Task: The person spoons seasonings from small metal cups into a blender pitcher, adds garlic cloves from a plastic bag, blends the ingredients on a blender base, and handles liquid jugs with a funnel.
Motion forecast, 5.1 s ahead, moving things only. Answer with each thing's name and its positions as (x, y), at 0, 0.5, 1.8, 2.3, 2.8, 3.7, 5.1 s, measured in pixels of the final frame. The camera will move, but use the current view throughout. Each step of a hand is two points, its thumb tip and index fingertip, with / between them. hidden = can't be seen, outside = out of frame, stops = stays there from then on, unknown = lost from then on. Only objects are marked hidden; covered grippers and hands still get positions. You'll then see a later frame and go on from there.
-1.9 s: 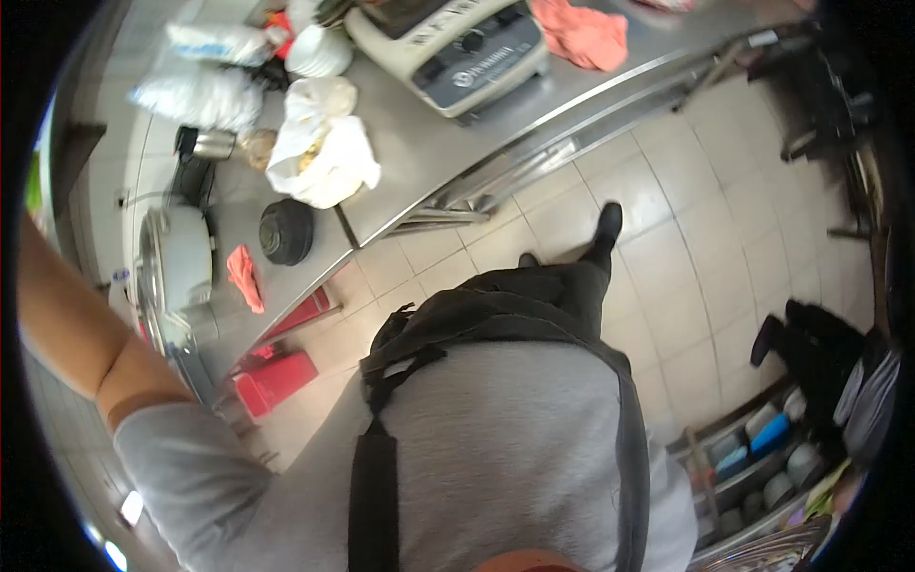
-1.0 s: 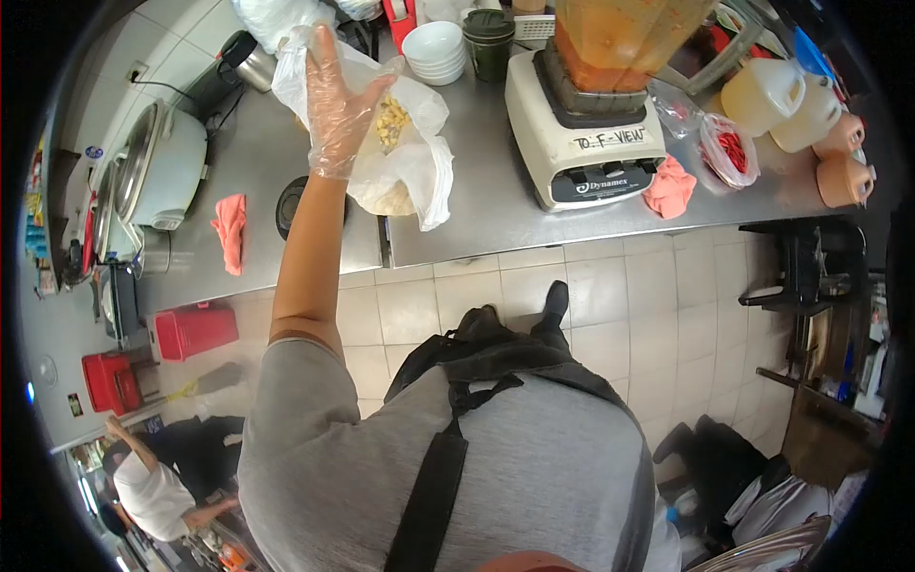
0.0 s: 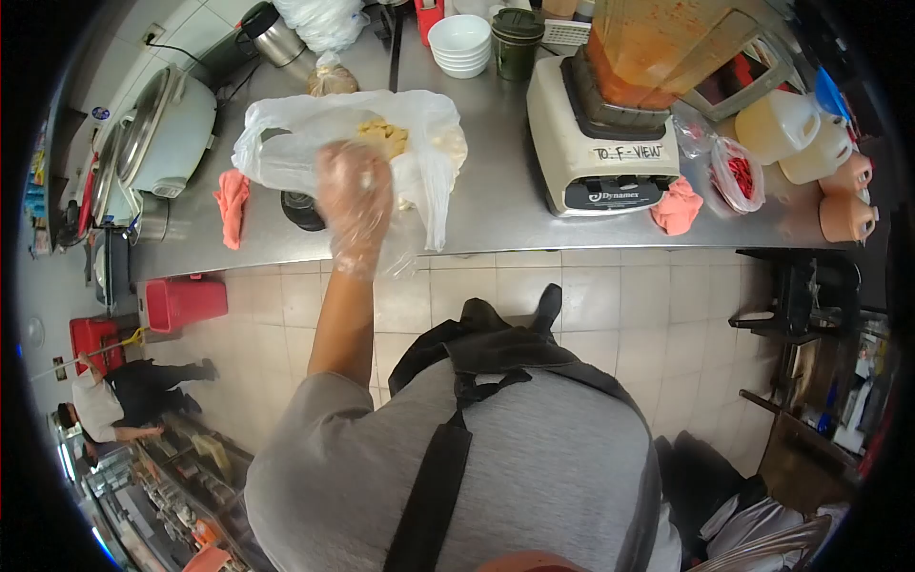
white plastic bag of garlic cloves: (365, 143) (396, 139) (379, 150) (379, 150) (382, 143) (396, 157) (396, 157)
black blender lid: (300, 209) (300, 209) (300, 209) (300, 209) (300, 209) (319, 195) hidden
left hand: (362, 151)/(358, 147) (405, 159)/(397, 159) unknown

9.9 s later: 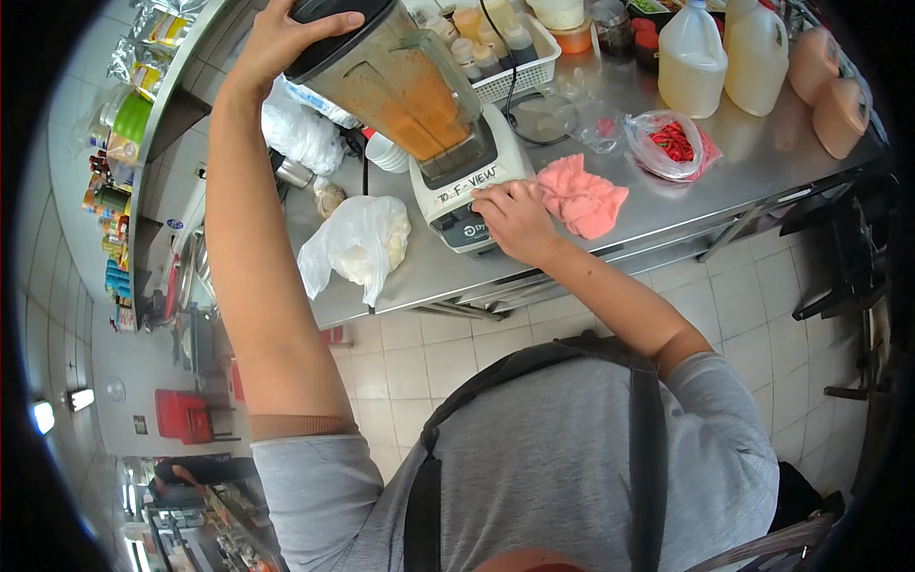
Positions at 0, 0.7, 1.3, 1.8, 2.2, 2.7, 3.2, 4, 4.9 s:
black blender lid: (339, 29) (341, 27) (341, 26) (320, 11) (279, 44) (283, 48) (260, 185) (393, 241) (396, 244)
left hand: (360, 19)/outside (363, 19)/outside (360, 16)/outside (336, 11)/outside (305, 4)/outside (292, 33)/outside (275, 225)/(246, 173) (434, 264)/(410, 226) (435, 265)/(414, 228)
right hand: (492, 213)/(482, 204) (491, 211)/(484, 205) (491, 215)/(479, 207) (492, 214)/(478, 208) (488, 216)/(474, 204) (482, 215)/(472, 200) (481, 214)/(470, 200) (488, 216)/(474, 199) (433, 126)/(444, 102)

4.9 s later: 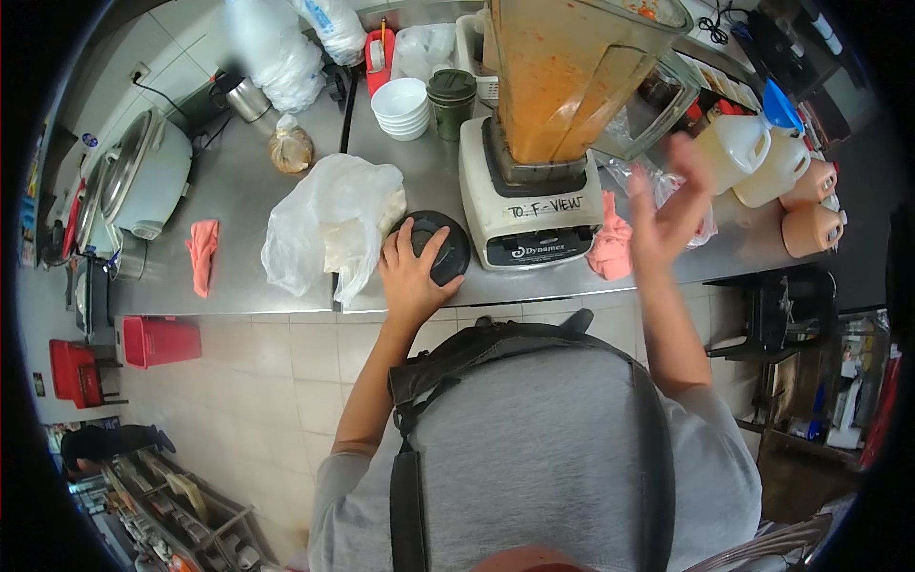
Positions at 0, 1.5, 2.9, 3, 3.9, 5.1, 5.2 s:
black blender lid: (430, 247) (713, 181) hidden hidden hidden hidden hidden
clear blender pitcher: (572, 77) (839, 187) (856, 188) (855, 189) (857, 198) (837, 200) (826, 205)
left hand: (454, 276)/(447, 229) (747, 192)/(751, 177) (740, 149)/(736, 145) (733, 170)/(732, 165) (685, 207)/(686, 202) (676, 207)/(678, 201) (672, 211)/(673, 205)
right hand: (633, 167)/(659, 152) (860, 212)/(864, 217) unknown

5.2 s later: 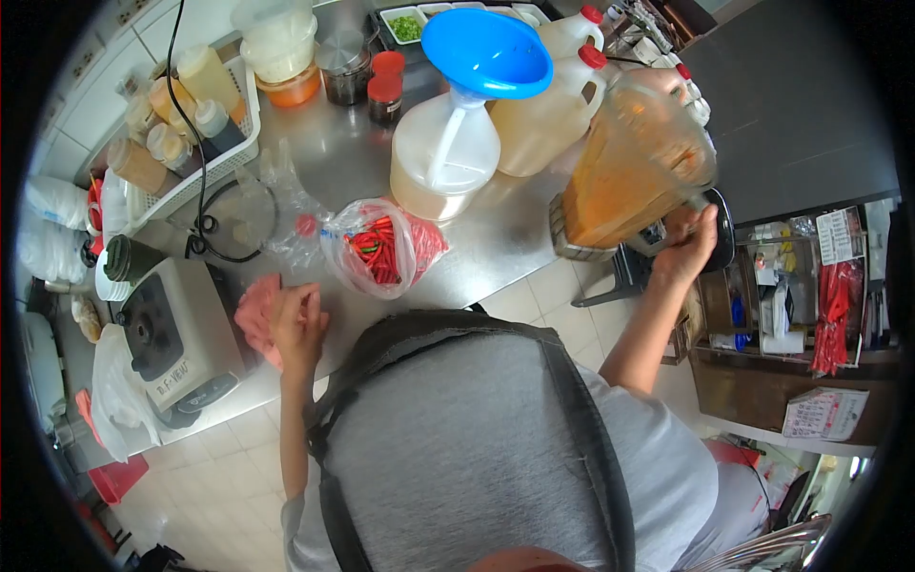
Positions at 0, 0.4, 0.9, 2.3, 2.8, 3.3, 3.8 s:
clear blender pitcher: (633, 174) (593, 194) (596, 181) stops
blue funnel: (486, 54) (486, 54) (486, 54) (486, 54) (486, 54) (486, 54) (455, 13)
uncapped partly filled plastic jug: (445, 157) (445, 157) (445, 157) (448, 145) (448, 117) stops
red-capped jug of yellowish liquid: (543, 117) (543, 117) (543, 117) (501, 103) (503, 103) (514, 105) (515, 104)
left hand: (315, 294)/(313, 287) (321, 275)/(322, 266) (455, 197)/(462, 181) (436, 117)/(413, 98) (545, 81)/(536, 88) (542, 72)/(528, 88) (434, 54)/(447, 23)
right hand: (715, 206)/(691, 214) (663, 235)/(637, 231) (639, 102)/(641, 91) (515, 25)/(537, 23) (523, 33)/(540, 22) (566, 34)/(551, 12) (550, 49)/(535, 34)

